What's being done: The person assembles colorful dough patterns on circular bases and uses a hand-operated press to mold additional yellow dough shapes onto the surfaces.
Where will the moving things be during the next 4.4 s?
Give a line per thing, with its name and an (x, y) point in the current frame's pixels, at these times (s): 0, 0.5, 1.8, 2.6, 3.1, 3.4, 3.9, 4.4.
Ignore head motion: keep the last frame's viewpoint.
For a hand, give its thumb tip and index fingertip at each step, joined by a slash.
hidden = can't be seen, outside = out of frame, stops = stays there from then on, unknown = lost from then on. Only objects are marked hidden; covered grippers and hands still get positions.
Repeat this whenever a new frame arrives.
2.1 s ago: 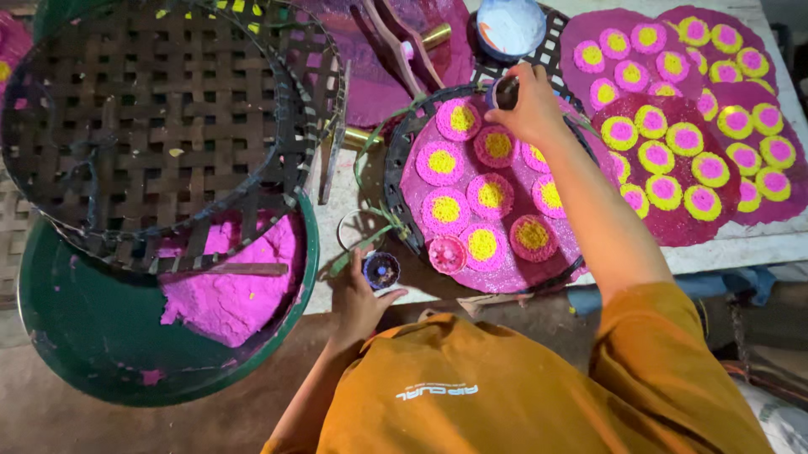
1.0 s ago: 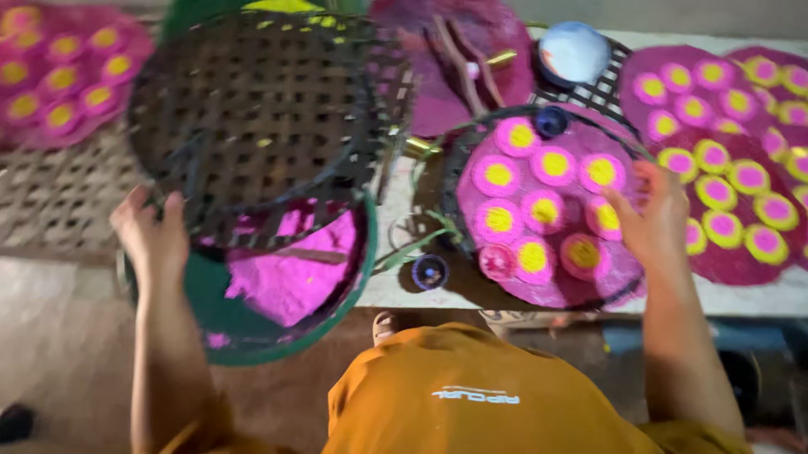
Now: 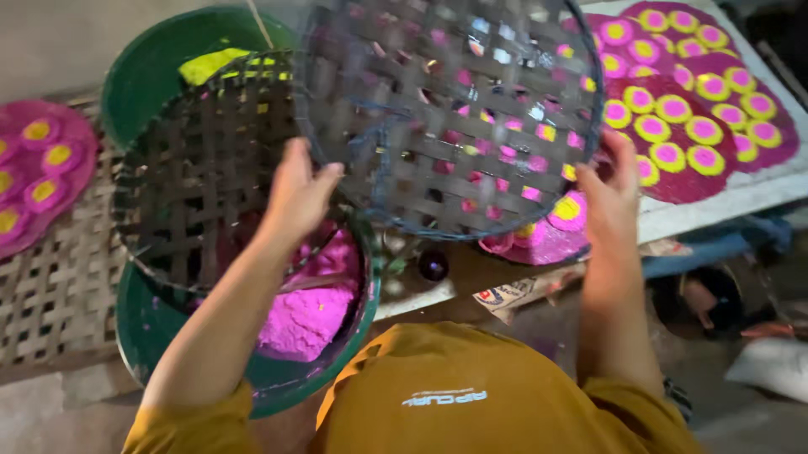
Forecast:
round woven bamboo tray with blue-tied rim: (448, 107) (525, 176) (508, 187) stops
dark red mesh sheet with yellow-rimmed dough rounds: (659, 136) (659, 136) (683, 162) (807, 125) (805, 90) (588, 120) (525, 162) (505, 168)
left hand: (338, 169)/(325, 147) (439, 213)/(428, 200) (607, 130)/(594, 126) (712, 67)/(699, 65) (649, 12)/(645, 24) (459, 71)/(455, 75) (422, 179)/(409, 173) (457, 273)/(422, 250)
right hand: (577, 172)/(598, 136) (605, 221)/(619, 200) (733, 197)/(742, 198) outside outside (692, 67)/(696, 56) (612, 147)/(622, 135) (509, 233)/(508, 219)

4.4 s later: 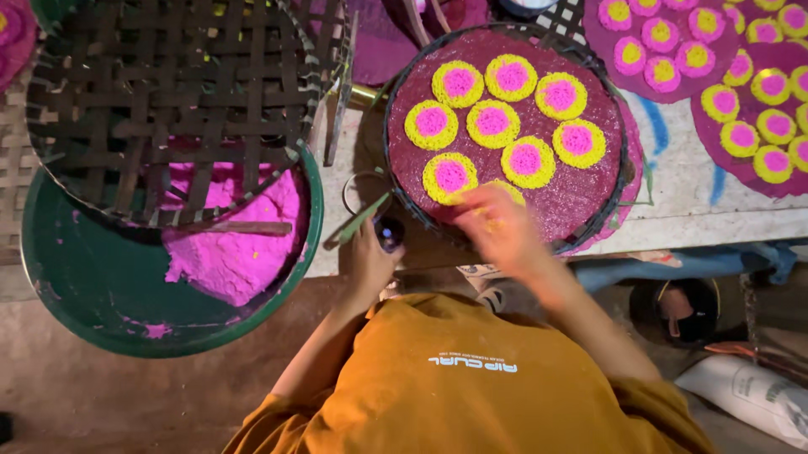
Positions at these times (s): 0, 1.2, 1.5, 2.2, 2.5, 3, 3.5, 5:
round open-weave bamboo tray: (170, 98) (170, 98) (170, 98) (170, 98) (170, 98) (170, 98) (170, 98) (120, 50)
small dark purple mold cup: (388, 232) (466, 206) (446, 190) (447, 207) (457, 190) (472, 38) (590, 114) hidden
small blue mold cup: hidden (451, 207) (435, 192) (436, 210) (446, 192) (463, 47) stops
small orange mold cup: hidden (423, 206) (415, 206) (427, 223) (440, 236) stops
small violet fluted mold cup: hidden (366, 230) (379, 237) (365, 221) (360, 229) (399, 244) (327, 228) (343, 205)
left hand: (404, 243)/(371, 208) (391, 242)/(355, 193) (403, 239)/(386, 208) (390, 219)/(382, 196) (383, 226)/(374, 203) (434, 259)/(413, 217) (347, 233)/(314, 204) (36, 154)/(9, 135)
right hand: (465, 220)/(469, 203) (458, 236)/(448, 177) (448, 220)/(424, 167) (438, 241)/(418, 182) (447, 226)/(441, 163) (463, 65)/(466, 9) (570, 131)/(607, 79) (562, 128)/(570, 108)

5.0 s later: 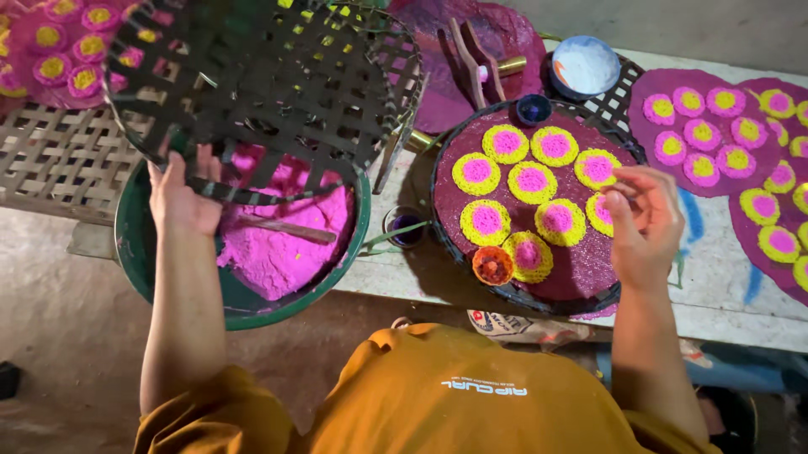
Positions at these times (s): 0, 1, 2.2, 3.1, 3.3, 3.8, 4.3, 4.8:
round open-weave bamboo tray: (252, 88) (619, 194) (768, 230) (559, 218) (555, 212) (550, 207) (568, 207) (621, 187)
small violet fluted mold cup: (405, 227) (405, 227) (433, 201) (430, 190) (430, 190) (430, 190) (430, 190) (408, 222)
left hand: (175, 154)/(162, 138) (416, 143)/(427, 126) (422, 192)/(414, 194) (413, 190)/(413, 178) (414, 192)/(411, 177) (414, 194)/(410, 179) (423, 186)/(423, 170) (393, 215)/(393, 204)
right hand: (611, 193)/(619, 176) (774, 277)/(745, 262) outside (665, 245)/(661, 226) (649, 241)/(653, 224) (648, 236)/(660, 220) (678, 244)/(681, 221) (748, 269)/(737, 252)

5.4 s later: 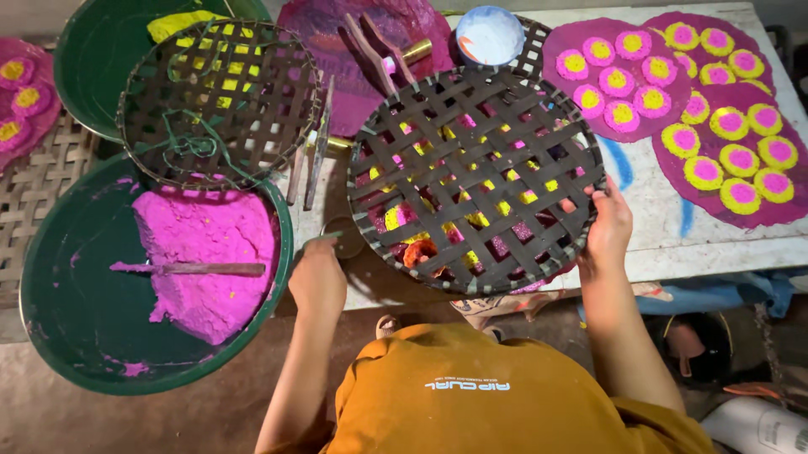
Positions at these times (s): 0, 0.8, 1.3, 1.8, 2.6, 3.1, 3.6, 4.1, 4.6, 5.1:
magenta mesh sheet with yellow-rimmed dough rounds: (734, 155) (734, 155) (734, 155) (725, 181) (757, 135) (432, 156) (483, 154) stops
small violet fluted mold cup: (355, 239) (375, 272) (375, 272) (375, 272) (375, 272) (326, 255) (294, 245) (376, 246) (508, 243) (508, 243)
left hand: (332, 252)/(331, 242) (363, 183)/(360, 168) (674, 198)/(670, 197) (651, 172)/(625, 160) (590, 67)/(586, 74) (337, 183)/(329, 180) (320, 261)/(305, 238) (384, 289)/(354, 216) (147, 316)/(115, 304) (129, 263)/(100, 228)
right hand: (597, 193)/(595, 168) (653, 226)/(666, 205) outside/(800, 217) outside outside (533, 102)/(537, 100) (524, 157)/(528, 149) (413, 268)/(400, 256) (529, 186)/(513, 170) (479, 200)/(472, 192)

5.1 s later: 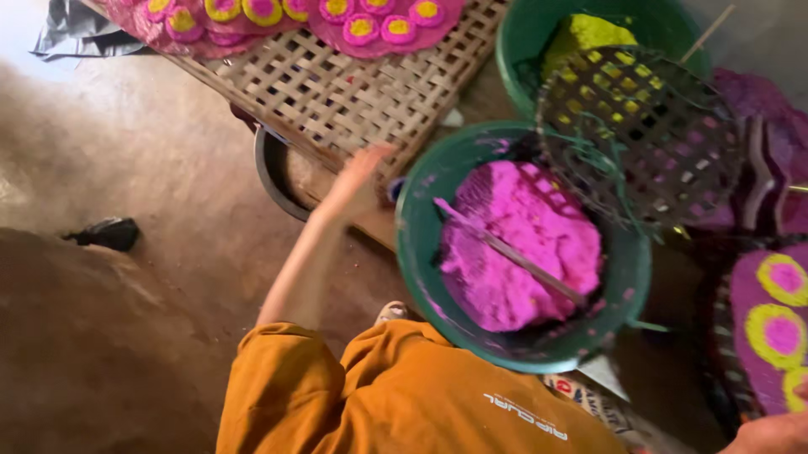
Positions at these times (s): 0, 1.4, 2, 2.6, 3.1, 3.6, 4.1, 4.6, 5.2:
round woven bamboo tray with green string: (640, 136) (640, 136) (640, 136) (640, 136) (621, 135) outside outside outside outside
small bright blue fluted mold cup: (396, 190) (740, 269) outside outside outside stops
small plum-colored mold cup: hidden (746, 282) outside outside outside hidden hidden hidden hidden
small translucent brown mold cup: hidden (694, 311) (623, 385) (623, 374) (667, 396) stops
left hand: (385, 192)/(394, 152) (691, 349)/(739, 238) (626, 400)/(623, 333) (619, 400)/(629, 338) (571, 391)/(580, 387) (734, 357)/(735, 302) (733, 355)/(745, 304) outside outside
right hand: (799, 394)/(788, 376) (777, 280)/(787, 275) outside outside (649, 157)/(655, 142) outside outside outside outside

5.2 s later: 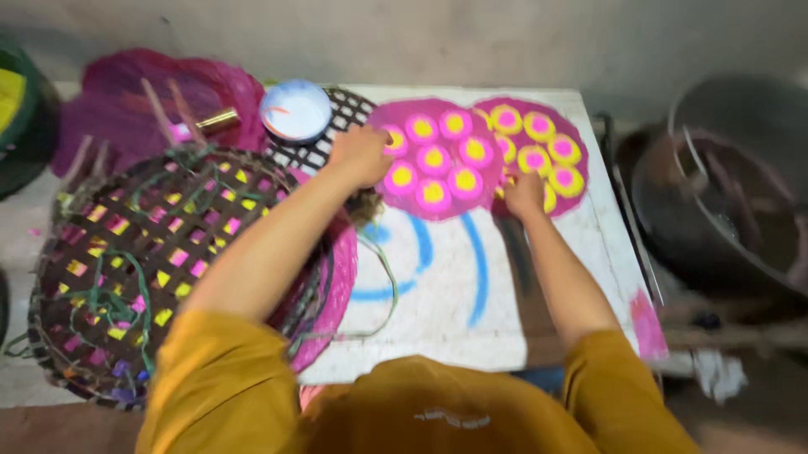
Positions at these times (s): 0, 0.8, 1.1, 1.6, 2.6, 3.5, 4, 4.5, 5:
magenta mesh sheet with pink-rimmed dough rounds: (433, 159) (433, 170) (433, 173) (423, 167) (201, 252) stops
small translucent brown mold cup: (51, 366) (51, 366) (51, 366) (51, 366) (51, 366) outside (83, 337) (86, 357) (86, 357)
small pink mold cup: hidden hidden hidden hidden hidden (12, 387) (28, 270) (110, 204) (85, 214)
left hand: (390, 159)/(387, 143) (368, 140)/(351, 128) (373, 144)/(362, 137) (372, 119)/(382, 115) (52, 293)/(31, 260) (15, 404)/outside (36, 293)/outside (118, 234)/(91, 187) outside/(3, 279)
right hand: (504, 179)/(507, 171) (501, 166)/(505, 169) (491, 165)/(497, 160) (494, 151)/(494, 155) (294, 168)/(291, 165) (47, 349)/(39, 321) (85, 324)/(84, 310) (207, 326)/(205, 302) (410, 331)/(412, 318)

